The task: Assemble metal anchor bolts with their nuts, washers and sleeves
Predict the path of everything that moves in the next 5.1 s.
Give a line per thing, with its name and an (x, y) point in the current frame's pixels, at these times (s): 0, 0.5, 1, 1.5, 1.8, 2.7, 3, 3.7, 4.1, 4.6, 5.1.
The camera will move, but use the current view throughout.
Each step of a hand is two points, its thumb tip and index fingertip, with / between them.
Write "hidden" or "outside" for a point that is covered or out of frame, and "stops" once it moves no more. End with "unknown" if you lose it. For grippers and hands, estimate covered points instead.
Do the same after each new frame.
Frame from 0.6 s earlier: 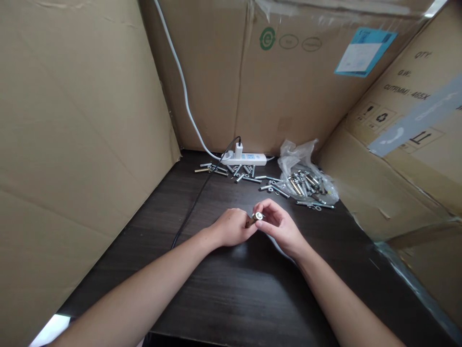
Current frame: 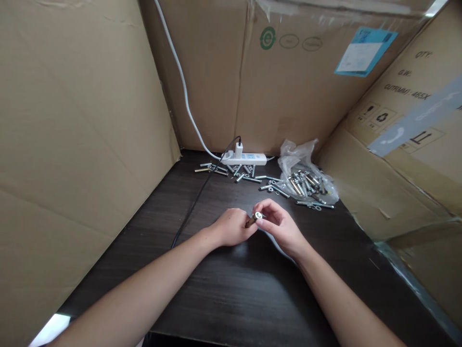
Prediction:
right hand: (257, 222)/(258, 215) (260, 219)/(254, 216) (262, 220)/(252, 214) (258, 222)/(255, 213) (261, 219)/(252, 215) (258, 222)/(259, 214) (261, 218)/(254, 212) (257, 220)/(259, 215) (257, 219)/(258, 214) (258, 214)/(262, 217) (257, 215)/(267, 225)

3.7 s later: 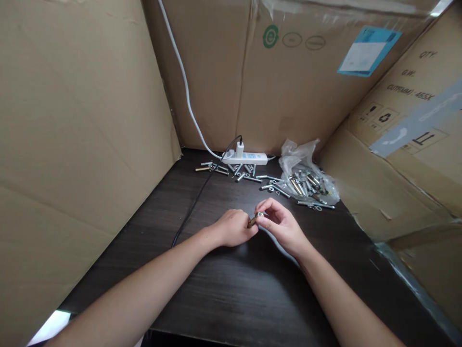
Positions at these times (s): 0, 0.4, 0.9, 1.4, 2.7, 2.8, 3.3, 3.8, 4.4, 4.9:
right hand: (258, 219)/(259, 215) (258, 218)/(259, 214) (259, 214)/(262, 217) (258, 215)/(267, 225) (261, 211)/(275, 225) stops

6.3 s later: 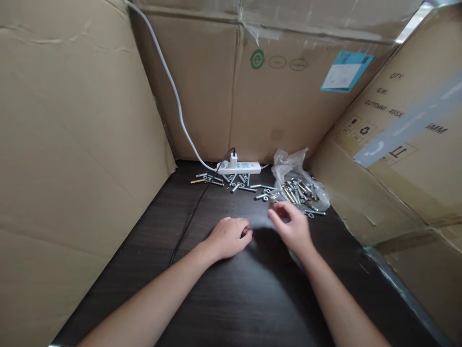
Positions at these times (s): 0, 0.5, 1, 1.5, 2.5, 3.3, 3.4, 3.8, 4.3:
brass-coloured anchor bolt with nut: (274, 202) (315, 191) hidden hidden hidden hidden hidden hidden hidden
silver threaded bolt: (261, 197) (261, 197) (261, 197) (261, 197) (252, 199) (244, 216) (242, 219) (238, 221) hidden
left hand: (251, 233)/(246, 236) (248, 231)/(243, 238) (248, 232)/(243, 239) (249, 232)/(243, 239) (248, 231)/(243, 238) (241, 220)/(243, 216) (240, 220)/(244, 213) (240, 221)/(245, 217) (244, 221)/(246, 216)
right hand: (272, 212)/(273, 212) (315, 191)/(315, 196) (319, 193)/(317, 195) (288, 200)/(284, 200) (267, 199)/(264, 198) (250, 218)/(247, 217) (250, 219)/(247, 218) (292, 207)/(290, 208) (270, 216)/(267, 213)

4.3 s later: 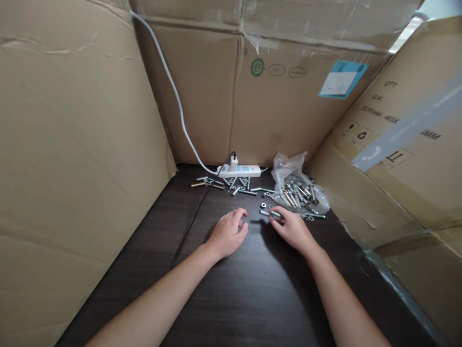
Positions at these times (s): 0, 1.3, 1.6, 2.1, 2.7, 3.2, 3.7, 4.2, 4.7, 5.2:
silver threaded bolt: hidden (246, 224) (250, 222) (250, 226) (255, 227) (259, 228) (255, 230) stops
silver metal sleeve: (270, 213) (260, 221) (258, 222) (256, 224) (253, 224) (251, 224) hidden hidden hidden hidden
flat silver washer: (263, 205) (263, 205) (263, 205) (263, 205) (263, 205) (263, 205) (263, 205) (266, 212) (266, 213) (267, 217)
left hand: (245, 225)/(247, 220) (246, 225)/(247, 222) (247, 225)/(250, 223) (253, 229)/(255, 227) (256, 235)/(260, 231) (253, 226)/(252, 228) (255, 229)/(252, 231) stops
right hand: (271, 220)/(268, 216) (259, 226)/(257, 229) (258, 226)/(259, 231) (261, 227)/(256, 221) (256, 227)/(249, 223) (269, 215)/(263, 207) (271, 211)/(268, 206) (267, 215)/(264, 212) (268, 217)/(265, 214) (269, 218)/(267, 217)

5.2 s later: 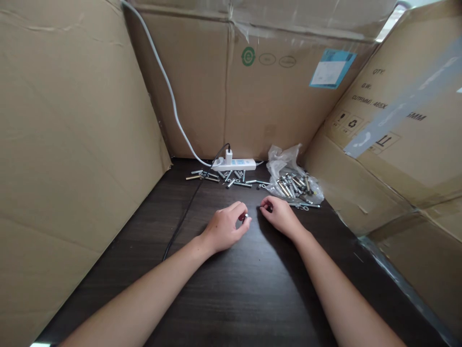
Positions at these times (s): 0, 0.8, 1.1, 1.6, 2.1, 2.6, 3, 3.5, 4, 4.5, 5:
flat silver washer: (261, 207) (247, 211) (247, 212) (247, 215) (246, 217) stops
small spring washer: (267, 197) (267, 197) (267, 197) (267, 197) (267, 197) (267, 197) (267, 197) (268, 205) (244, 214) (246, 216) (246, 218)
right hand: (263, 208)/(262, 207) (252, 211)/(249, 211) (252, 211)/(246, 211) (250, 212)/(247, 212) (251, 214)/(247, 212) (276, 220)/(280, 220) (275, 220)/(276, 216) (270, 206)/(269, 207) (250, 215)/(248, 218) (257, 211)/(258, 218) (282, 229)/(280, 226)

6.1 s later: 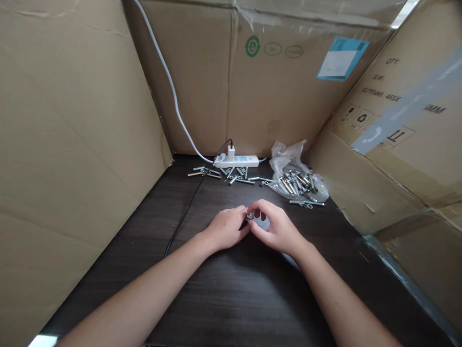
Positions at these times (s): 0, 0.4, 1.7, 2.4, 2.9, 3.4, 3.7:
left hand: (250, 225)/(252, 220) (251, 225)/(251, 221) (254, 220)/(244, 230) (254, 220)/(242, 231) (255, 217)/(243, 229) stops
right hand: (254, 223)/(249, 216) (253, 220)/(253, 216) (250, 215)/(246, 212) (255, 209)/(245, 204) (258, 211)/(244, 203) (256, 211)/(247, 204) (255, 213)/(248, 205)

